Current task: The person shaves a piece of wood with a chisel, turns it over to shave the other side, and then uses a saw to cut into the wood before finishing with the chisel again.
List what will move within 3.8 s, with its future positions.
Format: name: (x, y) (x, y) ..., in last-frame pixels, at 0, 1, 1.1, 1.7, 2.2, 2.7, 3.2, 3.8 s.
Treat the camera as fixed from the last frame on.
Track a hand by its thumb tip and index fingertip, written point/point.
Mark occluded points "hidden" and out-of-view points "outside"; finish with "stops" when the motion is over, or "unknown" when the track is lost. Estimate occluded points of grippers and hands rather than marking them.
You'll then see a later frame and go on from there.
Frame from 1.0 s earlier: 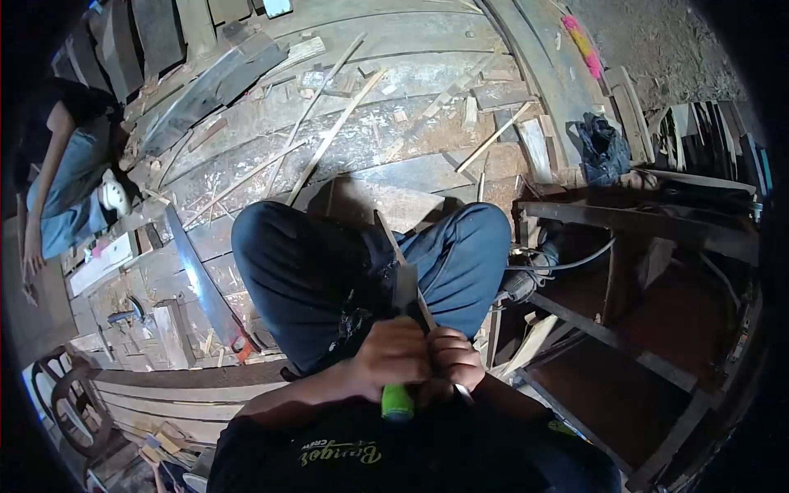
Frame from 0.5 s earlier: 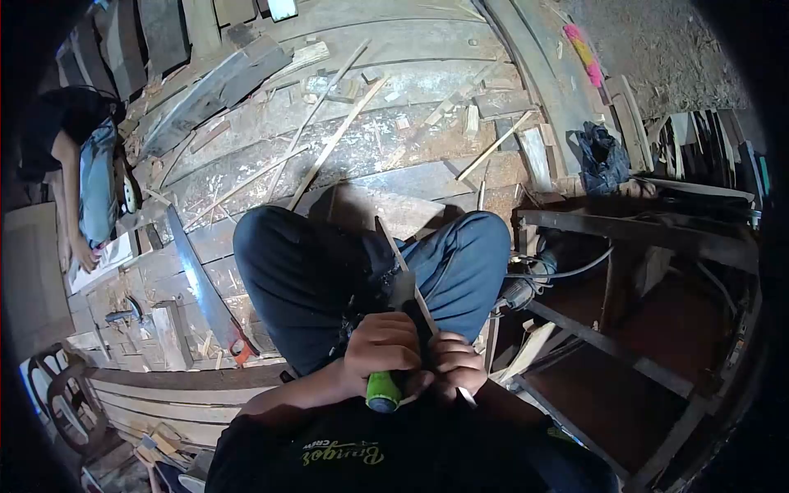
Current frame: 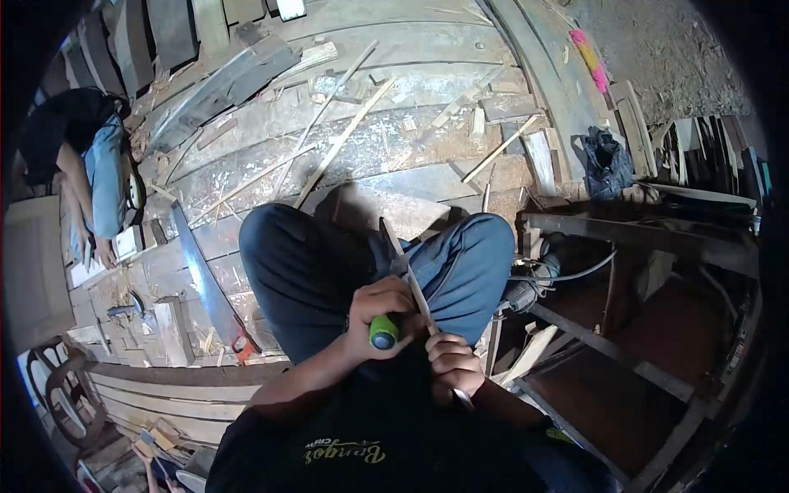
green-handled chisel: (390, 306) (389, 331) (391, 312) (391, 333) (387, 305) (333, 266) (377, 249) (372, 261)
thin flat wooden slat: (422, 306) (423, 303) (422, 305) (427, 310) (424, 309) (430, 321) (490, 219) (452, 78)
left hand: (422, 328)/(407, 324) (425, 336)/(406, 336) (424, 320)/(408, 321) (420, 342)/(406, 340) (421, 317)/(409, 317) (337, 240)/(339, 251) (401, 228)/(414, 218) (429, 253)/(427, 219)
right hand: (429, 386)/(439, 378) (430, 387)/(440, 378) (431, 390)/(440, 381) (434, 382)/(442, 378) (430, 384)/(440, 378) (423, 379)/(441, 375) (439, 409)/(452, 400) (524, 308)/(553, 247)

